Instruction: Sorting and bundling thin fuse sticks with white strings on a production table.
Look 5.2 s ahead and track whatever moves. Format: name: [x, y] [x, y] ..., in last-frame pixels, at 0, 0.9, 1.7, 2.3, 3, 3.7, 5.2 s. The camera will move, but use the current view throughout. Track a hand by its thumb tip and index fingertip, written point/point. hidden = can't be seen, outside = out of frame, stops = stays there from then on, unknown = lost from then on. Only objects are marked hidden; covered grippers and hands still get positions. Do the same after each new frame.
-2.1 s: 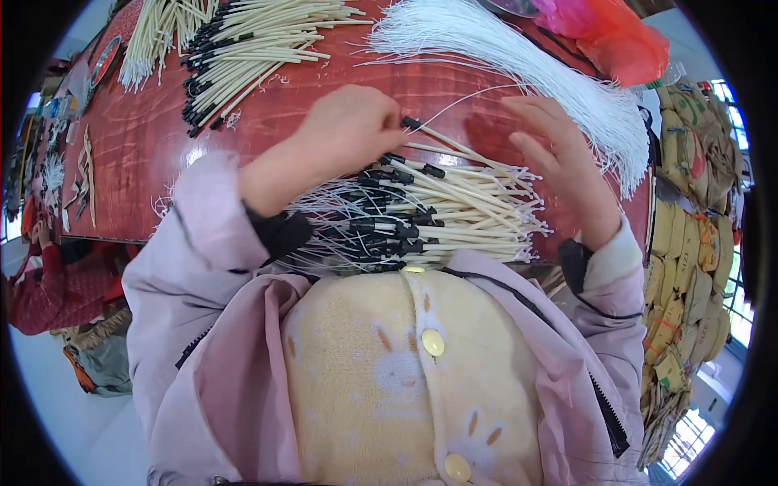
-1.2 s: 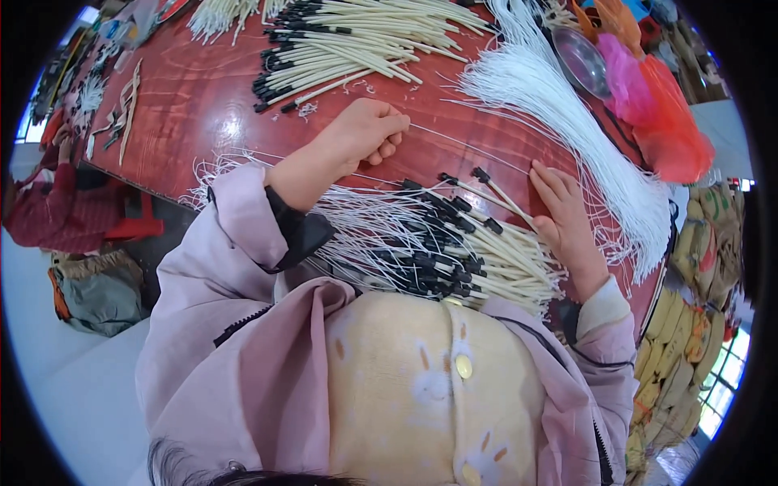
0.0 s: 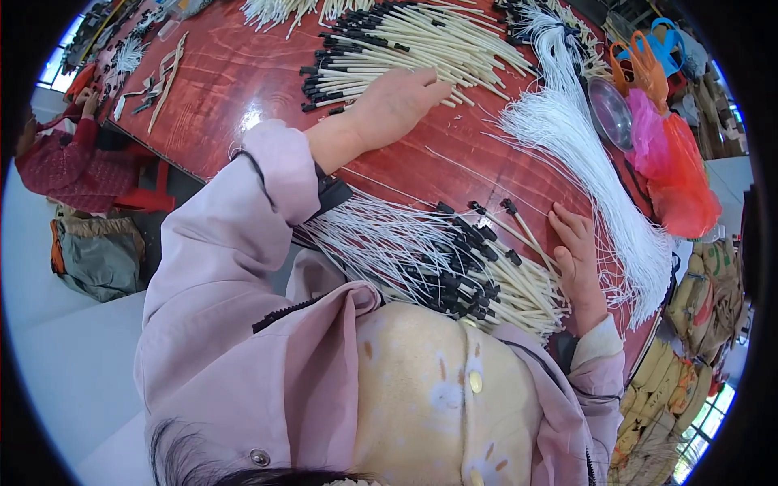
cream stick with black tip: hidden [350, 130] [355, 127] [356, 129] [469, 157] [481, 158] hidden
left hand: [428, 105]/[438, 94] [403, 140]/[404, 134] [405, 137]/[408, 132] [395, 158]/[403, 152] [510, 183]/[514, 179] [425, 134]/[413, 123] [544, 250]/[545, 241]
right hand: [550, 249]/[553, 215] [548, 245]/[551, 213] [545, 245]/[552, 213] [551, 241]/[551, 213] [525, 241]/[535, 197] [534, 199]/[536, 187] [579, 292]/[583, 286]

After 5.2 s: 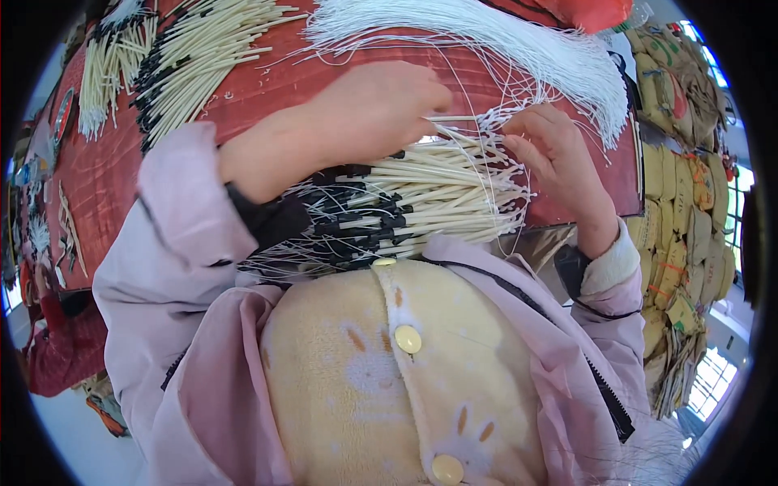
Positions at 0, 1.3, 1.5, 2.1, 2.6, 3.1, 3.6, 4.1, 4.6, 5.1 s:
thin white string: [469, 107] [343, 102] [341, 103] [328, 106] [323, 102] [325, 103] [322, 103] [338, 93] [419, 79] [349, 62]
cream stick with black tip: hidden hidden hidden hidden hidden [174, 173] [177, 181] [209, 149] [313, 96] [320, 100]
left hand: [429, 124]/[427, 115] [279, 127]/[274, 131] [277, 128]/[272, 131] [249, 129]/[239, 139] [229, 79]/[223, 74] [195, 152]/[196, 145] [202, 161]/[201, 156] [234, 134]/[235, 131] [268, 72]/[262, 56] [271, 123]/[252, 112]
right hand: [509, 142]/[512, 133] [438, 138]/[412, 82] [448, 149]/[426, 95] [444, 134]/[434, 84] [436, 131]/[434, 83] [440, 123]/[436, 83] [436, 124]/[434, 85] [438, 125]/[434, 84] [432, 85]/[419, 47] [402, 77]/[396, 73]

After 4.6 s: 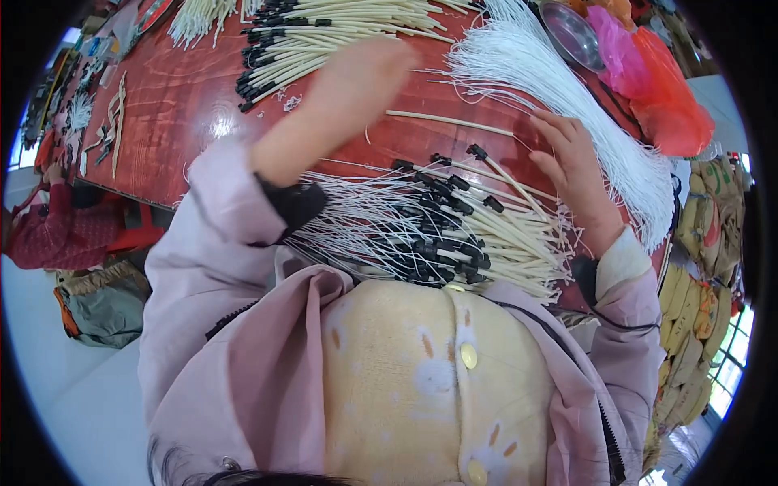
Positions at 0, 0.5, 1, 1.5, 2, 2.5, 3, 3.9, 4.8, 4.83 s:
thin white string: [524, 145] [488, 108] [417, 54] hidden hidden hidden hidden hidden hidden hidden
cream stick with black tip: [438, 119] [437, 124] [574, 108] [492, 260] hidden hidden hidden hidden hidden hidden
thin white string: hidden hidden hidden hidden [545, 179] [546, 158] [551, 139] [462, 131] stops
left hand: [409, 77]/[407, 58] [380, 121]/[366, 102] [317, 71]/[317, 74] [199, 163]/[198, 151] [489, 208]/[490, 194] [534, 144]/[543, 137] [537, 127]/[536, 119] [386, 104]/[376, 108] [360, 62]/[352, 54] [355, 62]/[352, 52]
right hand: [533, 156]/[534, 118] [509, 136]/[507, 130] [636, 170]/[642, 168] [559, 283]/[574, 277] [547, 169]/[567, 179] [548, 177]/[556, 174] [557, 153]/[558, 150] [537, 193]/[534, 148] stops

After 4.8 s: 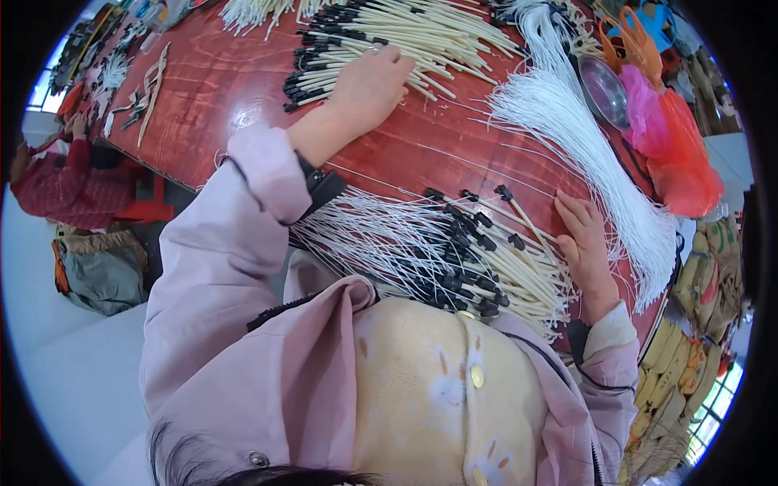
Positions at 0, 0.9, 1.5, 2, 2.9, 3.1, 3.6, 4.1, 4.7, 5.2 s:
thin white string: [486, 168] [485, 162] [486, 163] [460, 149] [404, 123] [425, 69] hidden hidden hidden hidden
cream stick with black tip: hidden [339, 134] [344, 129] [463, 141] [472, 147] [551, 134] hidden hidden hidden hidden
pile of sticks threaded with white strings: [446, 254] [446, 254] [446, 254] [446, 254] [446, 254] [446, 254] [446, 254] [446, 254] [471, 255] [471, 258]
left hand: [403, 86]/[401, 75] [379, 140]/[384, 133] [388, 135]/[391, 128] [486, 163]/[487, 159] [383, 116]/[376, 113] [271, 70]/[264, 71] [288, 125]/[291, 94] [512, 316]/[547, 236] [504, 320]/[536, 234] [500, 320]/[540, 233]
right hand: [552, 235]/[556, 198] [548, 233]/[557, 199] [543, 235]/[556, 198] [534, 225]/[539, 186] [536, 175]/[538, 170] [600, 188]/[607, 185] [589, 288]/[595, 274] [590, 262]/[591, 243] [623, 281]/[630, 268] [510, 385]/[505, 387]

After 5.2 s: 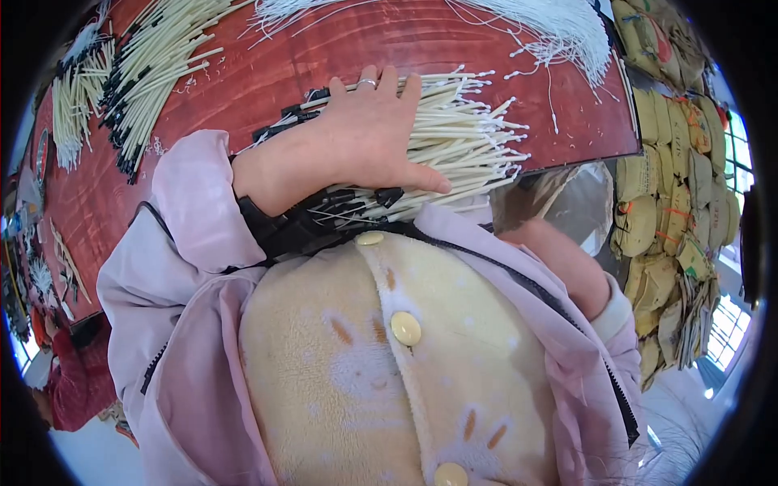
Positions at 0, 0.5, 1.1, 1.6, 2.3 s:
pile of sticks threaded with white strings: [365, 152] [362, 148] [364, 131] [359, 131] [349, 106]
left hand: [433, 187]/[405, 75] [437, 183]/[408, 72] [433, 222]/[491, 160] [408, 203]/[467, 166] [416, 164]/[465, 123]
right hand: [498, 248]/[500, 250] [474, 230]/[457, 260] [487, 215]/[467, 257] [485, 210]/[465, 244] [464, 194]/[431, 207]

